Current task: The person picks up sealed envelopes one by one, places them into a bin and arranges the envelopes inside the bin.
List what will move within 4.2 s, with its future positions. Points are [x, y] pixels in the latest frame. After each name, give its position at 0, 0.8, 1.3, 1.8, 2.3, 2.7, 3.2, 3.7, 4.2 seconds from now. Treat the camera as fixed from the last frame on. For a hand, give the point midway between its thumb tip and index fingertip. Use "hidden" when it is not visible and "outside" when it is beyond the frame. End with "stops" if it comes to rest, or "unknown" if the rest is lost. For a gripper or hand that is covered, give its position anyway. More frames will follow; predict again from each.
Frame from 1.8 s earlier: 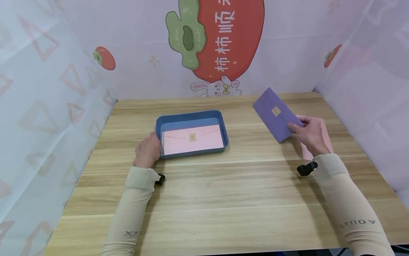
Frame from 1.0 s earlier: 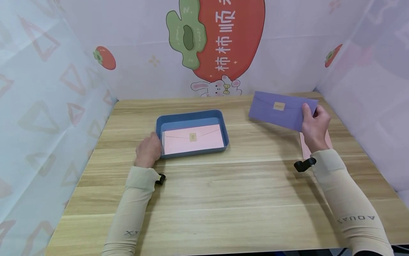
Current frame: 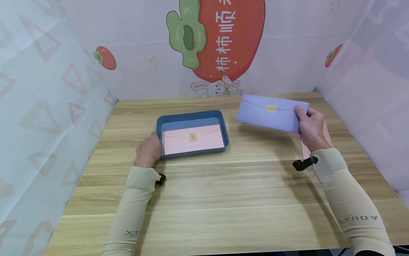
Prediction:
purple envelope: [272, 113] [260, 118] [253, 120] [245, 121] [235, 121] [227, 123] [217, 125] [210, 126] [203, 128]
right hand: [294, 105] [282, 108] [274, 110] [265, 110] [254, 110] [246, 110] [236, 110] [227, 111] [220, 113]

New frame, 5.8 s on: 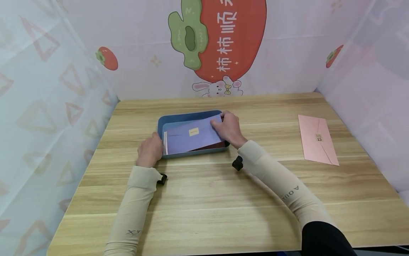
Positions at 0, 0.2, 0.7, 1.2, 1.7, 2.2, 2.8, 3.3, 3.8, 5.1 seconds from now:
right hand: [212, 119] [212, 118] [213, 119] [217, 120] [223, 122] [233, 122] [250, 124] [266, 125] [284, 128] [329, 152]

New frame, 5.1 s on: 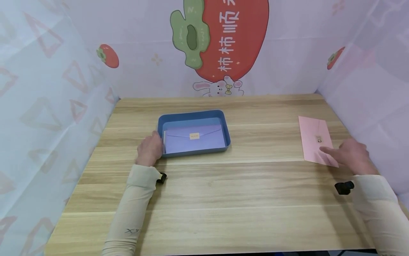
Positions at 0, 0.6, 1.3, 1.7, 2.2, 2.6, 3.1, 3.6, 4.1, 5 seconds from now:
pink envelope with picture seal: [317, 141] [317, 141] [315, 138] [313, 133] [311, 126] [313, 121] [312, 120] [303, 119] [297, 117] [287, 117]
right hand: [329, 153] [332, 160] [332, 160] [332, 148] [331, 135] [340, 121] [341, 114] [334, 109] [327, 108] [313, 106]

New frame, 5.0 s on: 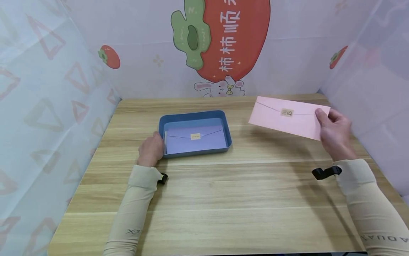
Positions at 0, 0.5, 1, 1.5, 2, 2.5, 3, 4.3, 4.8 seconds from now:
pink envelope with picture seal: [288, 118] [279, 119] [270, 120] [261, 121] [250, 121] [239, 121] [228, 123] [203, 131] [198, 135]
right hand: [315, 107] [306, 109] [294, 108] [285, 108] [273, 108] [260, 109] [247, 109] [220, 114] [213, 119]

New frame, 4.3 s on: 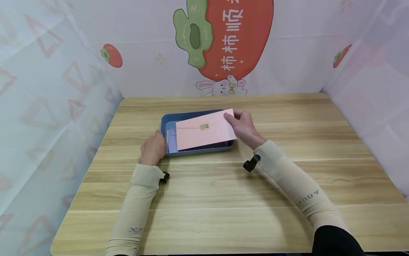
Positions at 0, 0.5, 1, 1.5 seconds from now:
pink envelope with picture seal: [205, 130] [200, 134] [197, 136] [198, 138]
right hand: [222, 113] [215, 118] [215, 120] [214, 122]

